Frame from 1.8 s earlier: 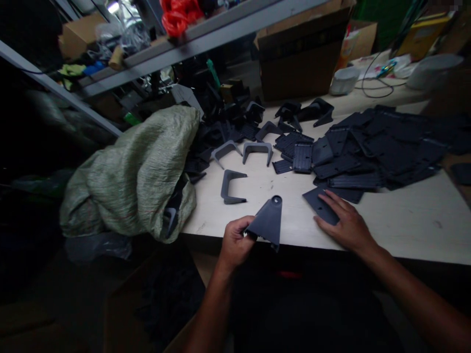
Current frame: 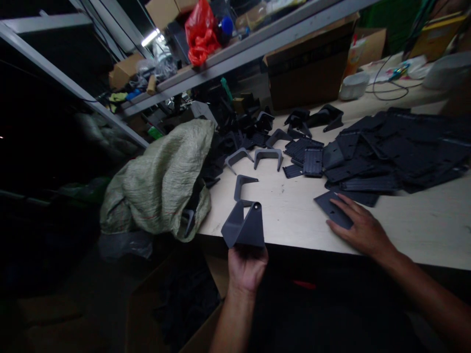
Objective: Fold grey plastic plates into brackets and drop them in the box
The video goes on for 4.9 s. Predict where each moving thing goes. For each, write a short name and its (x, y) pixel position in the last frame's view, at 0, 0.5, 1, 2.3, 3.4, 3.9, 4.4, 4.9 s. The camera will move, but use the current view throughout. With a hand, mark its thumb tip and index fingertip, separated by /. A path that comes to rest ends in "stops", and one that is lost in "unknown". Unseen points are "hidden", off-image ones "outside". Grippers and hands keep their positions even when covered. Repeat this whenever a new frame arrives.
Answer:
grey U-shaped plastic bracket: (244, 229) (239, 225) (238, 235) (260, 244) (264, 241) (256, 242) (258, 248) (259, 238)
grey plastic plate with keyhole: (334, 209) (334, 209) (334, 209) (334, 209) (334, 209) (334, 209) (325, 209) (279, 225)
left hand: (245, 231)/(244, 227) (244, 230)/(239, 226) (240, 230)/(237, 231) (261, 239)/(256, 238) (264, 240)/(259, 240) (250, 237)/(248, 232) (229, 225)/(254, 210) (229, 219)/(255, 212)
right hand: (331, 219)/(331, 200) (330, 219)/(331, 200) (331, 219)/(331, 201) (301, 226)/(293, 220) (295, 228)/(292, 220) (323, 211)/(318, 208) (329, 224)/(329, 210) (294, 250)/(287, 225)

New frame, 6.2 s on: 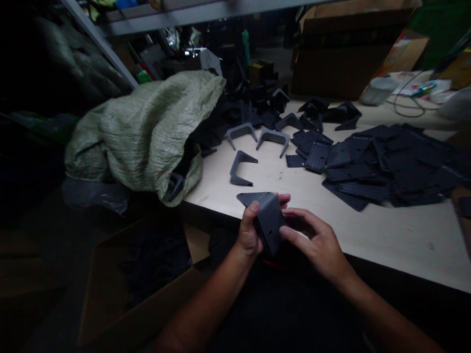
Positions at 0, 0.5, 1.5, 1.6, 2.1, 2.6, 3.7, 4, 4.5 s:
grey U-shaped plastic bracket: (258, 211) (264, 219) hidden hidden hidden (282, 198) (313, 209) (315, 224) (317, 251)
grey plastic plate with keyhole: (271, 227) (279, 233) (290, 234) (293, 232) (273, 193) (294, 222) (361, 226) (353, 234) (360, 249)
left hand: (255, 200)/(278, 196) (260, 189)/(263, 198) (274, 199)/(265, 220) (275, 202)/(267, 221) (255, 196)/(256, 198) (265, 192)/(275, 204) (316, 195)/(313, 197) (302, 208)/(305, 214) (301, 225)/(303, 230)
right hand: (280, 230)/(280, 213) (274, 228)/(275, 226) (291, 210)/(294, 227) (289, 208)/(294, 225) (303, 196)/(297, 207) (287, 232)/(290, 239) (339, 226)/(327, 238) (338, 223)/(329, 235) (341, 229)/(332, 239)

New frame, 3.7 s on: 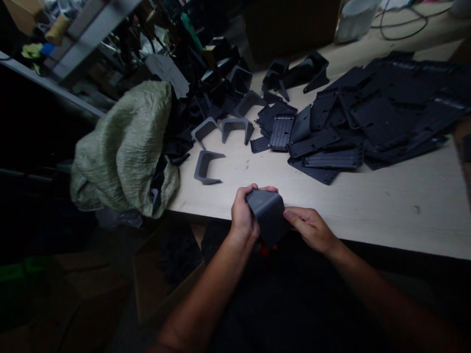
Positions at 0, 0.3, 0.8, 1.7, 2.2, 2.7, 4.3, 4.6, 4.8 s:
grey U-shaped plastic bracket: (256, 201) (261, 216) (269, 242) (235, 261) (215, 272) (209, 274) hidden hidden hidden
grey plastic plate with keyhole: (272, 220) (278, 224) (285, 231) (232, 266) (223, 287) (218, 289) hidden hidden hidden
left hand: (254, 187)/(256, 188) (256, 200)/(260, 205) (253, 218)/(261, 221) (218, 276)/(222, 271) (212, 252)/(218, 251) (199, 255)/(206, 253) (184, 259)/(188, 256) (180, 232)/(184, 229) (191, 207)/(185, 192)
right hand: (284, 214)/(279, 226) (286, 210)/(283, 223) (285, 217)/(285, 227) (241, 258)/(247, 261) (217, 294)/(221, 283) (208, 298)/(218, 279) unknown

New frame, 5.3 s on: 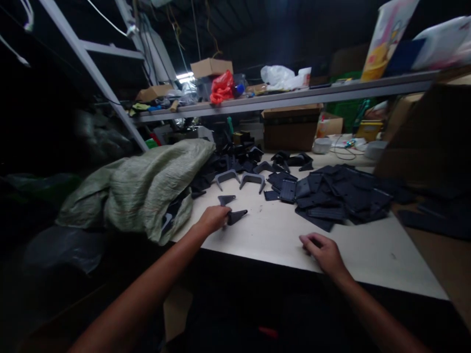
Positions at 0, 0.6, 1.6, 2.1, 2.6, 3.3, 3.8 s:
grey U-shaped plastic bracket: (229, 211) (222, 225) (199, 303) (187, 335) (192, 309) (203, 307) (203, 309)
grey plastic plate with keyhole: (318, 220) (314, 217) (276, 213) (262, 232) (242, 259) (220, 290) (224, 294)
left hand: (227, 217)/(230, 215) (226, 224)/(225, 221) (173, 273)/(202, 259) (151, 317)/(193, 289) (162, 290)/(194, 272) (186, 278)/(217, 268) (192, 276)/(217, 265)
right hand: (300, 236)/(303, 245) (315, 222)/(313, 212) (277, 208)/(277, 208) (200, 293)/(203, 275) (236, 295)/(238, 261) (220, 325)/(215, 294) (222, 330)/(218, 290)

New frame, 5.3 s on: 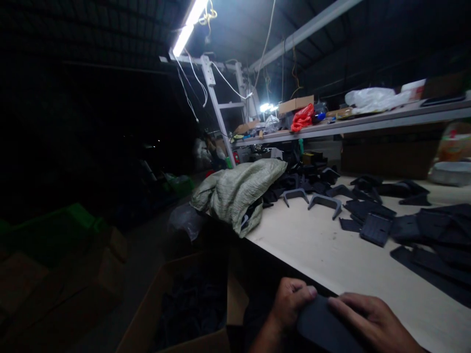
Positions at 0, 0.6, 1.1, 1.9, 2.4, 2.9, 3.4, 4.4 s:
grey U-shaped plastic bracket: hidden hidden hidden (327, 332) (314, 315) (305, 303) hidden hidden
grey plastic plate with keyhole: (325, 326) outside (347, 322) outside (322, 348) (315, 318) (308, 312) (305, 280)
left hand: (316, 289)/(303, 305) (334, 327)/(320, 338) (334, 332)/(333, 328) (325, 305)/(322, 300) (305, 296)/(303, 293) (302, 286)/(298, 282) (289, 276)/(292, 276) (291, 291)/(297, 291)
right hand: (330, 303)/(334, 324) (340, 306)/(352, 325) (368, 317)/(351, 326) outside (336, 340)/(324, 338) (315, 314)/(313, 322) (319, 301)/(313, 307) (311, 271)/(304, 276)

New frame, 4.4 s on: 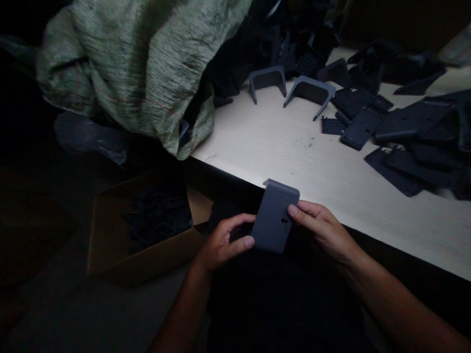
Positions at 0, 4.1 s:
grey U-shaped plastic bracket: (310, 90) (302, 111)
left hand: (255, 234)/(262, 226) (153, 189)/(155, 188)
right hand: (287, 209)/(273, 210) (311, 128)/(318, 113)

